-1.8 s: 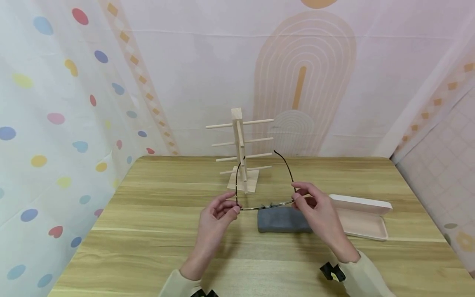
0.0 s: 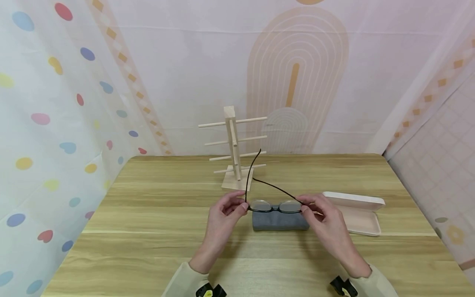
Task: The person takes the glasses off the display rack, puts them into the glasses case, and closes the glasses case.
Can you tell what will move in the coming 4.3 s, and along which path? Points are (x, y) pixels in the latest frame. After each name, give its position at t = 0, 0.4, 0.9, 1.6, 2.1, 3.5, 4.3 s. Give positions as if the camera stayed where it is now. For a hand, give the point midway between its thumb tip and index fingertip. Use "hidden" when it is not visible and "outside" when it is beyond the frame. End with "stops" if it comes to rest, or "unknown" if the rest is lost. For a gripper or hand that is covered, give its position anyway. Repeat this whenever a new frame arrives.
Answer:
black-framed glasses: (275, 207) (276, 207) (276, 207) (275, 208) (274, 208) (276, 209) (298, 210)
left hand: (236, 199) (237, 198) (236, 197) (236, 198) (238, 201) (240, 206) (261, 210)
right hand: (287, 202) (288, 204) (287, 205) (286, 205) (286, 205) (286, 205) (313, 209)

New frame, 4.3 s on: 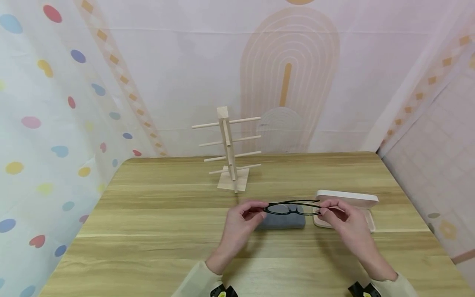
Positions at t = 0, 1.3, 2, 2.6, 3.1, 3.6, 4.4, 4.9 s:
black-framed glasses: (293, 210) (335, 212) (345, 214) stops
left hand: (256, 209) (295, 204) (305, 206) (306, 205) (305, 205) (304, 204) (306, 187) (311, 192)
right hand: (308, 208) (349, 207) (358, 210) (358, 209) (355, 211) (355, 211) (364, 196) (357, 196)

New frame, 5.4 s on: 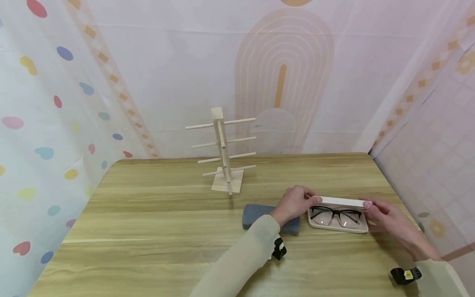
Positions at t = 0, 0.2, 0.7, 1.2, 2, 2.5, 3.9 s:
left hand: (308, 198) (307, 201) (306, 207) (306, 210) (306, 213) (306, 216) (288, 200)
right hand: (350, 200) (348, 203) (348, 209) (349, 210) (348, 212) (347, 214) (341, 198)

